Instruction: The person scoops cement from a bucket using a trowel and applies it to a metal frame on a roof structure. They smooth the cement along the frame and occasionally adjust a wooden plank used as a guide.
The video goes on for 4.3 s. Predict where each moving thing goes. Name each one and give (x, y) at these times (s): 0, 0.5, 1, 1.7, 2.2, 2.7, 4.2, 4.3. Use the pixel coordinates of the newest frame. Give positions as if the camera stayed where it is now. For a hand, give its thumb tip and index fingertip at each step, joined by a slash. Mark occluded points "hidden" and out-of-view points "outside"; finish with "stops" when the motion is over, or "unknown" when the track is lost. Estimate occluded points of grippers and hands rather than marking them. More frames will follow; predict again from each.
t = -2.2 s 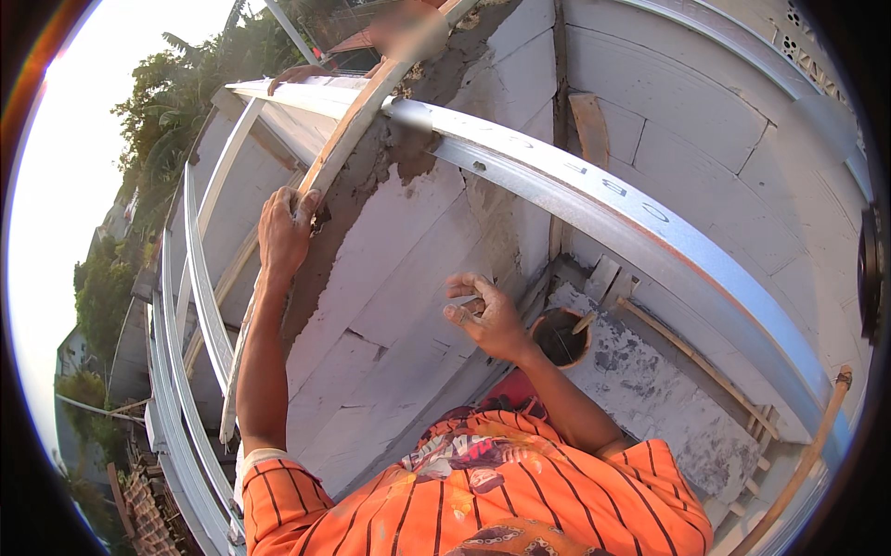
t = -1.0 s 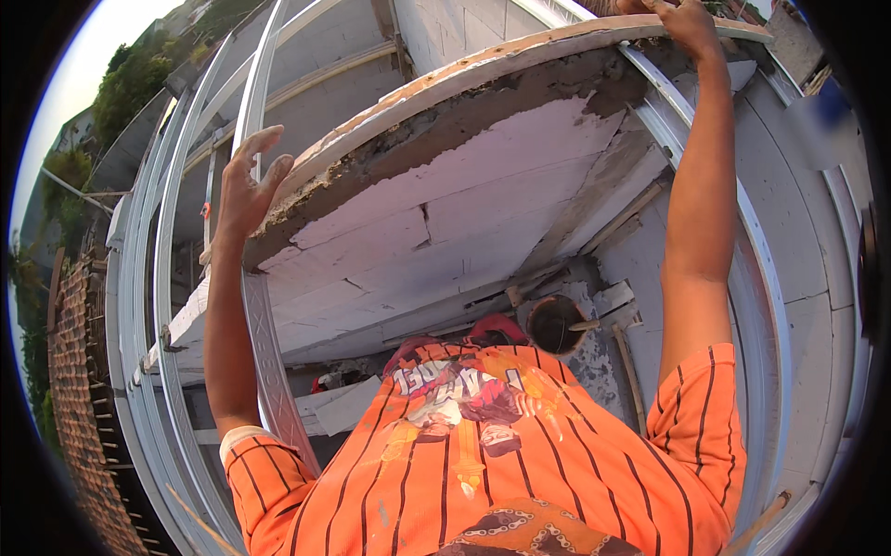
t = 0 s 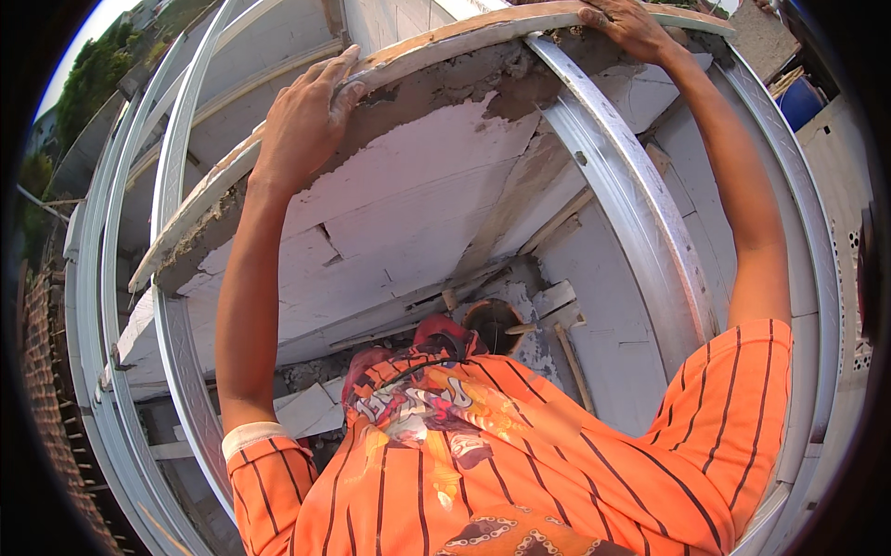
long wooden plank: (445, 39) (448, 42) (426, 40) (428, 39) (450, 41) stops
left hand: (359, 86)/(354, 51) (377, 76)/(370, 56) (344, 80)/(340, 56) (340, 85)/(339, 64) (331, 99)/(327, 77) (352, 91)/(348, 68) (379, 79)/(370, 54) (380, 79)/(372, 53)
right hand: (586, 12)/outside (603, 16)/outside (572, 5)/outside (580, 11)/outside (565, 13)/(564, 8) (579, 13)/(578, 5) (595, 119)/(583, 149) (596, 119)/(585, 147)

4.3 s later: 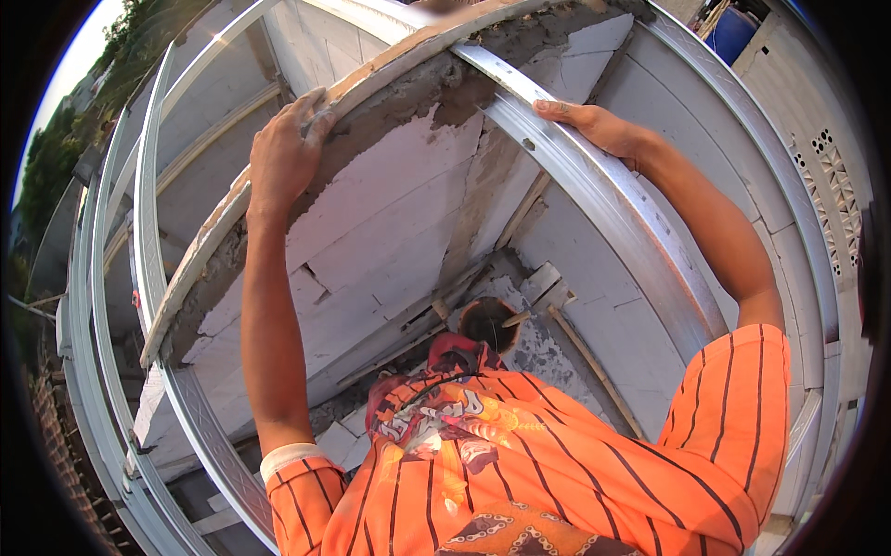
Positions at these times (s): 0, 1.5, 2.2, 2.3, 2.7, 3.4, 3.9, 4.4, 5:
long wooden plank: (383, 67) (374, 82) (384, 67) (373, 88) (353, 90) (375, 63) (379, 62) (375, 71) (375, 71)
left hand: (330, 113)/(317, 91) (429, 54)/(423, 27) (404, 62)/(399, 39) (394, 80)/(389, 57) (411, 57)/(407, 47) (395, 60)/(390, 35) (367, 77)/(363, 42) (535, 184)/(560, 72) (541, 184)/(567, 114)
right hand: (536, 103)/(532, 131) (532, 114)/(524, 102) (535, 110)/(526, 113) (543, 107)/(533, 117) (558, 98)/(546, 116) (528, 110)/(516, 107) (526, 111)/(517, 116) (530, 122)/(516, 131) (525, 58)/(488, 34)

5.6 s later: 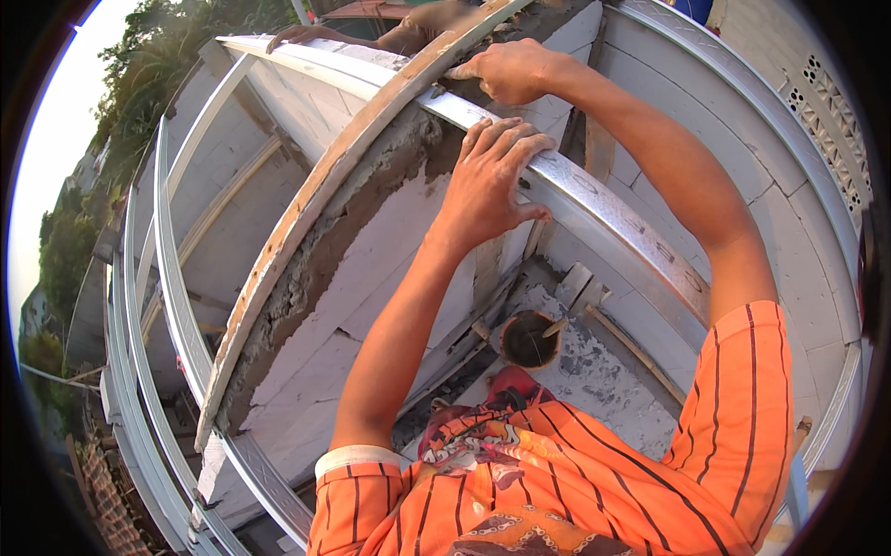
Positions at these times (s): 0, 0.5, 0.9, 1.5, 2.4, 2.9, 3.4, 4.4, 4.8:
long wooden plank: (362, 131) (362, 131) (362, 131) (387, 113) (382, 94) (370, 143) (329, 189) (365, 138) (381, 119)
left hand: (542, 216)/(552, 143) (546, 212)/(552, 142) (547, 212)/(554, 141) (421, 148)/(401, 88) (431, 80)/(415, 55) (375, 167)/(358, 143) (305, 254)/(288, 228) (295, 247)/(281, 226) (364, 158)/(343, 140)
right hand: (493, 84)/(455, 75) (497, 87)/(454, 84) (517, 95)/(495, 66) (582, 189)/(577, 177) (570, 186)/(567, 175) (578, 174)/(580, 175) (605, 146)/(600, 171) (575, 181)/(571, 166) (563, 185)/(560, 168)

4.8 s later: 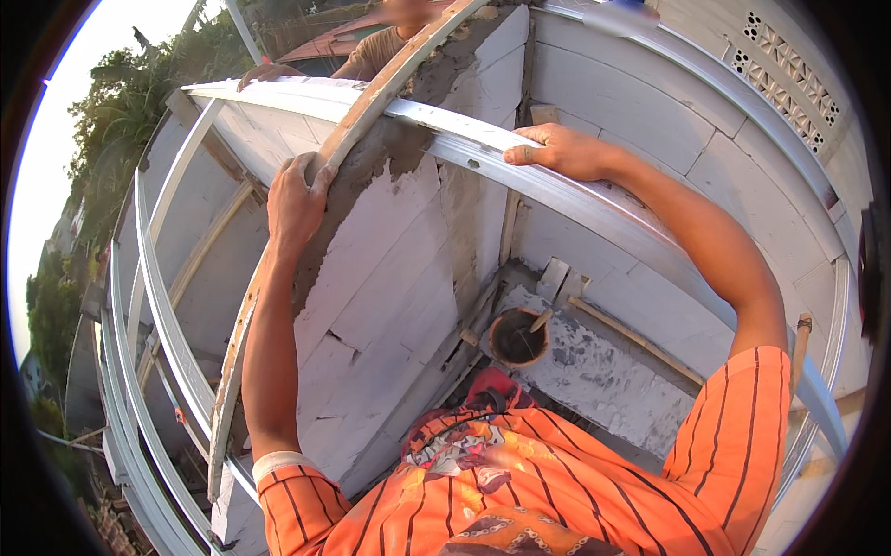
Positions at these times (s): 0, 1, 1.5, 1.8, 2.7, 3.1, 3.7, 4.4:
long wooden plank: (343, 136) (349, 114) (353, 112) (357, 105) (346, 123) (347, 116) (336, 140) (313, 205)
left hand: (330, 167)/(310, 156) (378, 99)/(366, 77) (371, 112)/(378, 79) (383, 94)/(390, 61) (370, 117)/(374, 83) (372, 112)/(379, 78) (387, 94)/(391, 74) (361, 153)/(364, 129)
right hand: (506, 158)/(506, 150) (499, 161)/(496, 150) (501, 163)/(492, 143) (497, 166)/(490, 146) (500, 170)/(493, 146) (505, 167)/(494, 145) (506, 160)/(503, 145) (534, 143)/(540, 129)

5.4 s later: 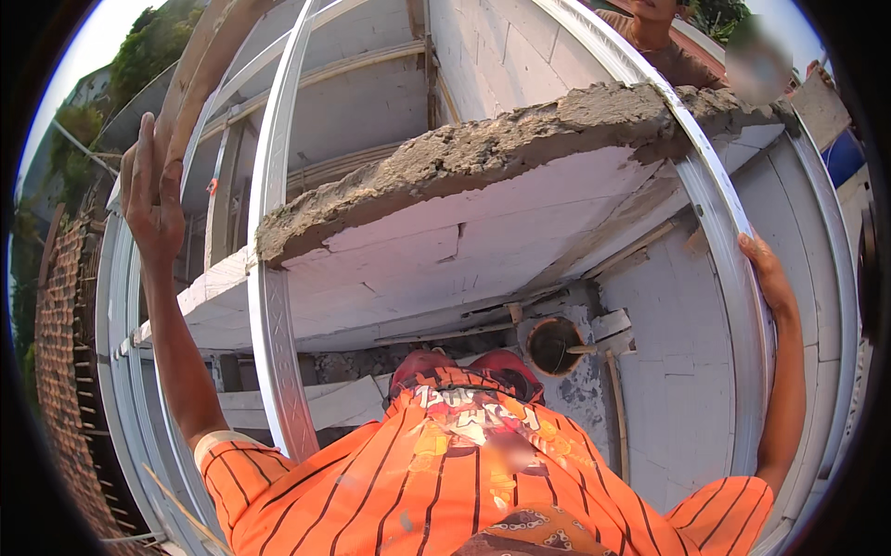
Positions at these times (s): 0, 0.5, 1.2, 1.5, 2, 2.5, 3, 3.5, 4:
long wooden plank: (202, 69) (187, 291) (215, 397) (212, 399) (212, 415) (269, 428) (281, 416) hidden hidden
right hand: (741, 235)/(730, 225) (759, 203)/(763, 178) (521, 275)/(508, 231) (524, 291)/(513, 255) (523, 310)/(508, 280) (519, 339)/(521, 315) (549, 383)/(558, 370) (557, 382)/(560, 375) (517, 415)/(516, 409)

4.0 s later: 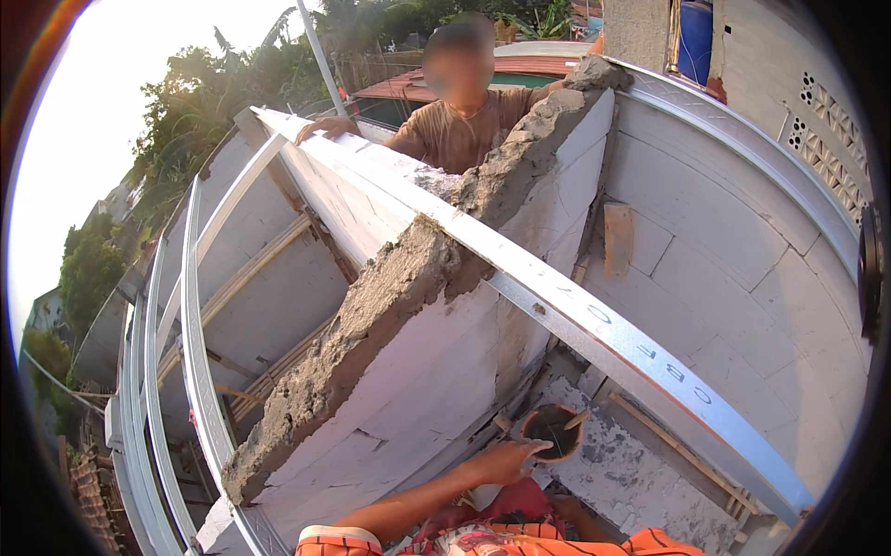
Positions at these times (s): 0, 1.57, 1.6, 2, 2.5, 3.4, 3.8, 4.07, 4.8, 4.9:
orange bucket of cement: (553, 432) (553, 432) (553, 432) (553, 432) (553, 432) (548, 431) (473, 461) (426, 487) (432, 515) (429, 516)
wooden-handled trowel: (574, 423) (574, 423) (574, 423) (574, 423) (574, 423) (574, 423) (517, 445) (463, 479) (460, 499) (461, 496)
left hand: (530, 467)/(543, 441) (463, 505)/(464, 502) (457, 502)/(457, 500) (453, 521)/(454, 522) (475, 515)/(481, 509) (470, 529)/(468, 523) (450, 501)/(458, 499) (405, 519)/(412, 511) (441, 545)/(425, 535) (437, 548)/(422, 538)
right hand: (550, 508)/(546, 503) (544, 532)/(536, 530) (542, 537)/(534, 535) (547, 552)/(541, 550) (553, 491)/(563, 484) (539, 435)/(546, 434) (482, 453)/(494, 459) (419, 487)/(436, 492) (428, 491)/(430, 482) (447, 489)/(451, 478)

